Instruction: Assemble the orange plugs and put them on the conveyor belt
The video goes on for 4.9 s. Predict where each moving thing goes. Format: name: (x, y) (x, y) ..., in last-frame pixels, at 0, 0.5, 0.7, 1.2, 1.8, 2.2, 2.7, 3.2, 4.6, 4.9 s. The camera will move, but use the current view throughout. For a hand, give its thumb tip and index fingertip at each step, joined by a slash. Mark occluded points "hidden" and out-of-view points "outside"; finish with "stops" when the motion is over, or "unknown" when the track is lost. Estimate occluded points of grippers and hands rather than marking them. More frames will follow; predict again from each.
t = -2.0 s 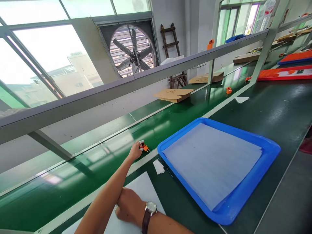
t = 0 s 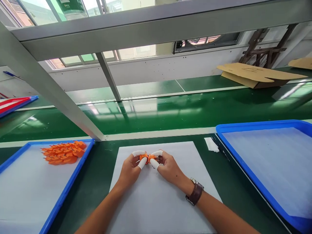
orange plug: (148, 158) (151, 158) (150, 159) (149, 160) (145, 156) (144, 152) (150, 157) (147, 153) (153, 161) (153, 161)
left hand: (146, 159)/(146, 154) (148, 164)/(149, 153) (147, 165)/(150, 156) (147, 164)/(151, 158) (147, 163)/(145, 153) (142, 155)/(145, 154) (148, 164)/(145, 154) (147, 162)/(142, 152) (146, 166)/(150, 157) (147, 167)/(150, 156)
right hand: (152, 161)/(150, 158) (154, 158)/(152, 155) (153, 161)/(151, 159) (153, 162)/(152, 161) (156, 153)/(153, 161) (155, 155)/(152, 160) (153, 161)/(148, 155) (155, 160)/(148, 154) (156, 168)/(148, 158) (156, 166)/(147, 157)

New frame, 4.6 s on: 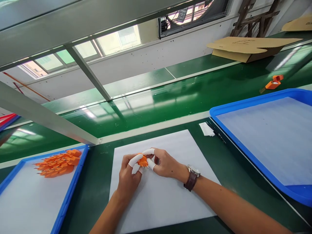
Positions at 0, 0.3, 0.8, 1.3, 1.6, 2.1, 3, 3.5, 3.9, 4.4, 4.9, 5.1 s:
orange plug: (143, 161) (142, 161) (136, 154) (142, 159) (143, 162) (144, 162) (141, 160) (141, 160) (122, 151) (39, 193) (32, 190) hidden
left hand: (142, 165)/(143, 155) (142, 165)/(143, 154) (137, 154)/(138, 150) (142, 164)/(141, 153) (144, 165)/(143, 157) (144, 165)/(144, 160) (143, 164)/(141, 153) (142, 164)/(141, 154) (128, 157)/(122, 148) (49, 190)/(38, 190) (39, 191)/(34, 186) (33, 186)/(18, 184)
right hand: (152, 164)/(141, 156) (151, 163)/(141, 155) (151, 154)/(144, 150) (146, 164)/(142, 155) (149, 163)/(143, 159) (147, 162)/(144, 162) (148, 160)/(141, 156) (148, 160)/(140, 156) (148, 160)/(143, 159) (148, 163)/(142, 162) stops

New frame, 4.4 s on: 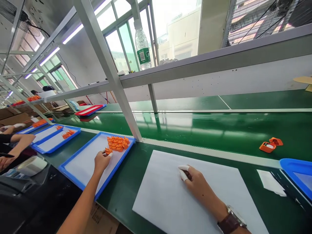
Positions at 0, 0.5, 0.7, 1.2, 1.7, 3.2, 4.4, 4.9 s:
orange plug: (270, 146) (270, 146) (270, 146) (270, 146) (274, 138) (179, 151) (180, 154) (184, 150)
left hand: (112, 153)/(108, 150) (107, 151)/(106, 146) (108, 145)/(103, 141) (189, 146)/(191, 141) (234, 143)/(229, 136) (176, 165)/(176, 161) (177, 171)/(180, 166) (176, 169)/(178, 161)

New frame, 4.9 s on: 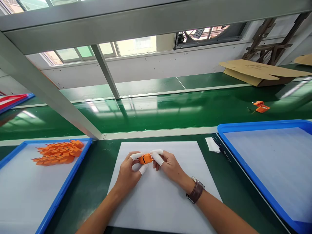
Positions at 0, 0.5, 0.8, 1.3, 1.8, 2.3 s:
orange plug: (145, 159) (148, 162) (147, 160) (148, 160) (146, 160) (140, 153)
left hand: (144, 165)/(145, 156) (144, 165)/(148, 159) (144, 165)/(148, 159) (145, 164)/(151, 161) (146, 165)/(148, 155) (137, 153)/(143, 154)
right hand: (154, 155)/(150, 157) (152, 163)/(149, 160) (152, 162)/(149, 159) (150, 161)/(149, 160) (153, 157)/(150, 158) (153, 156)/(151, 160)

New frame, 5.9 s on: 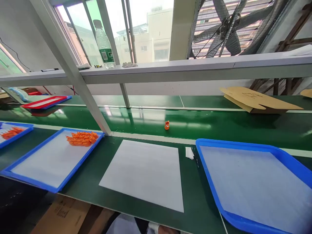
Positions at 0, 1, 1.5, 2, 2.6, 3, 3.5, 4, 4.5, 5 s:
orange plug: (167, 125) (167, 125) (167, 125) (167, 125) (137, 118) (142, 130) (143, 141) (141, 141) (140, 145) (143, 146)

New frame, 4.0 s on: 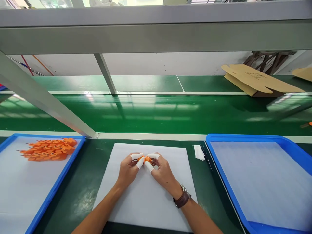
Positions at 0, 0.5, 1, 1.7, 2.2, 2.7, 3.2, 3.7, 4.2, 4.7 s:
orange plug: (144, 159) (141, 161) (143, 157) (134, 150) (118, 160) hidden hidden hidden hidden hidden
left hand: (142, 159)/(143, 156) (141, 164)/(144, 156) (141, 163)/(145, 155) (137, 156)/(139, 152) (123, 159)/(124, 152) unknown
right hand: (147, 163)/(146, 158) (147, 164)/(145, 160) (148, 162)/(147, 158) (154, 153)/(149, 155) (149, 166)/(145, 165) (148, 169)/(144, 167) (148, 168)/(144, 166) (146, 169)/(143, 167) (145, 162)/(142, 162) (145, 154)/(142, 152)

